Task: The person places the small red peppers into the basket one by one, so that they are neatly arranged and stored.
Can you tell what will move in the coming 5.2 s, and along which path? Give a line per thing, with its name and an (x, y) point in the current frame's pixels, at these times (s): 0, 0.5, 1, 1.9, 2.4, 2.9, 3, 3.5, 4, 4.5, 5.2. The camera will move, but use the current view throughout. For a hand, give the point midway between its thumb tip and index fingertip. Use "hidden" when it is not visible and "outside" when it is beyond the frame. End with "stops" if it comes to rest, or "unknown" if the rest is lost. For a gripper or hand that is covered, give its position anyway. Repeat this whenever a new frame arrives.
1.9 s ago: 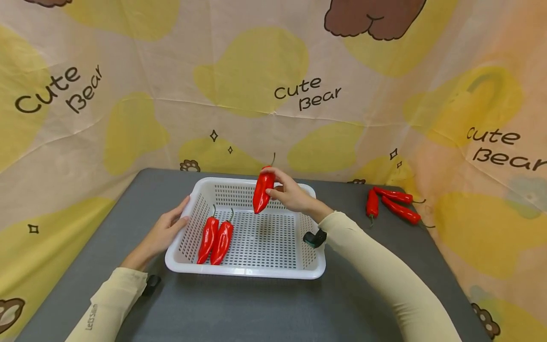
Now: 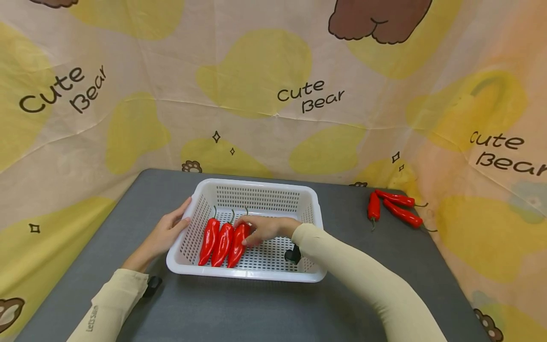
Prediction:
right hand: (234, 239) (234, 240) (238, 239) (250, 214) (268, 198) (291, 192) (297, 192) (325, 188) (355, 198) (364, 204) (367, 214)

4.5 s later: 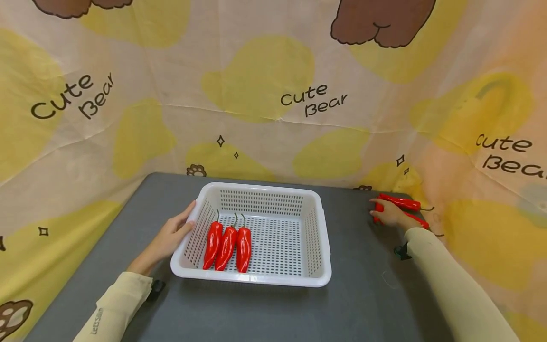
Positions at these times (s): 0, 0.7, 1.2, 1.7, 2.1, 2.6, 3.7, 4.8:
small red pepper: (379, 211) (373, 213) (370, 215) (363, 211) (362, 211) (365, 206) (326, 194) (267, 201)
right hand: (368, 208) (372, 217) (365, 219) (356, 212) (358, 211) (366, 188) (323, 187) (264, 192)

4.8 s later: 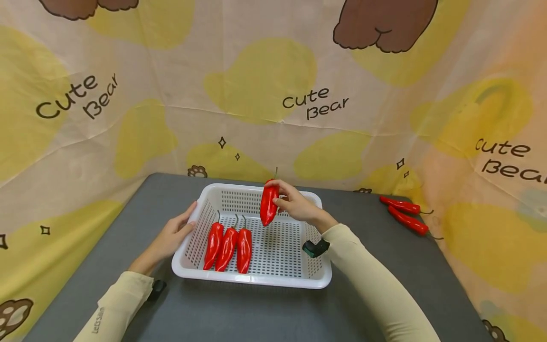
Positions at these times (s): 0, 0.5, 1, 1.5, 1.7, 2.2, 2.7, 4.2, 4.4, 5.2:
small red pepper: (269, 202) (267, 218) (263, 239) (260, 245) (260, 247) stops
right hand: (265, 194) (261, 208) (256, 231) (253, 238) (254, 240) (254, 245) (258, 231) (328, 200) (337, 206) (372, 211)

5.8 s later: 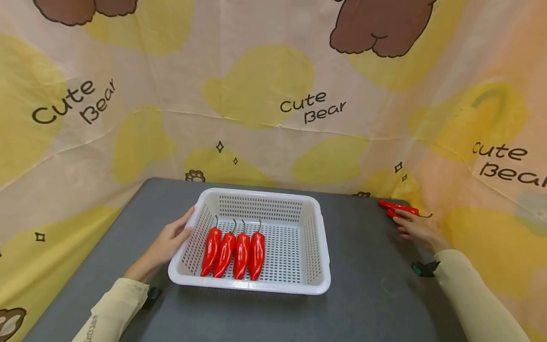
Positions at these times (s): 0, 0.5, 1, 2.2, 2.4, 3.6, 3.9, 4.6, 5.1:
small red pepper: (397, 217) (403, 221) (400, 227) (384, 225) (375, 219) (353, 211) (343, 208) (307, 200) (284, 205)
right hand: (393, 215) (403, 222) (401, 225) (381, 221) (373, 214) (347, 201) (337, 198) (304, 188) (279, 196)

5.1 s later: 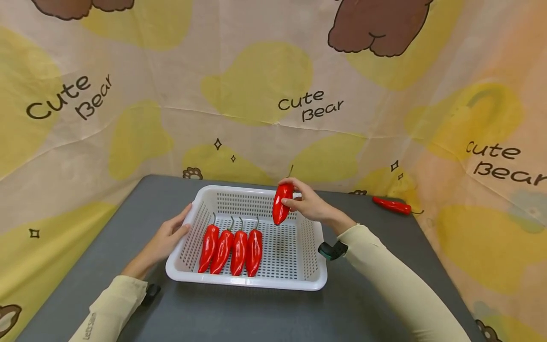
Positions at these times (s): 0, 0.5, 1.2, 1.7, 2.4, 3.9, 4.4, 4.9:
small red pepper: (282, 203) (274, 219) (272, 239) (270, 249) (268, 256) stops
right hand: (276, 193) (264, 211) (261, 233) (263, 243) (263, 250) (275, 210) (291, 200) (303, 197)

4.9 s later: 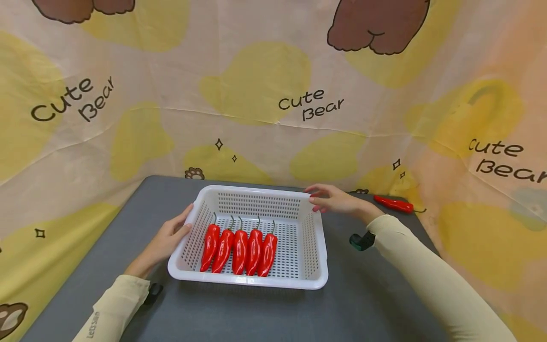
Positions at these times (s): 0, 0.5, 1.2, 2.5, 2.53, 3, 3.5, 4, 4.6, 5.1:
small red pepper: (396, 204) (396, 204) (396, 204) (396, 204) (396, 204) (392, 203) (392, 205) (391, 205) (388, 205) (383, 205)
right hand: (303, 197) (320, 198) (348, 198) (390, 206) (389, 206) (384, 204) (385, 206) (383, 210) (385, 211) (380, 202)

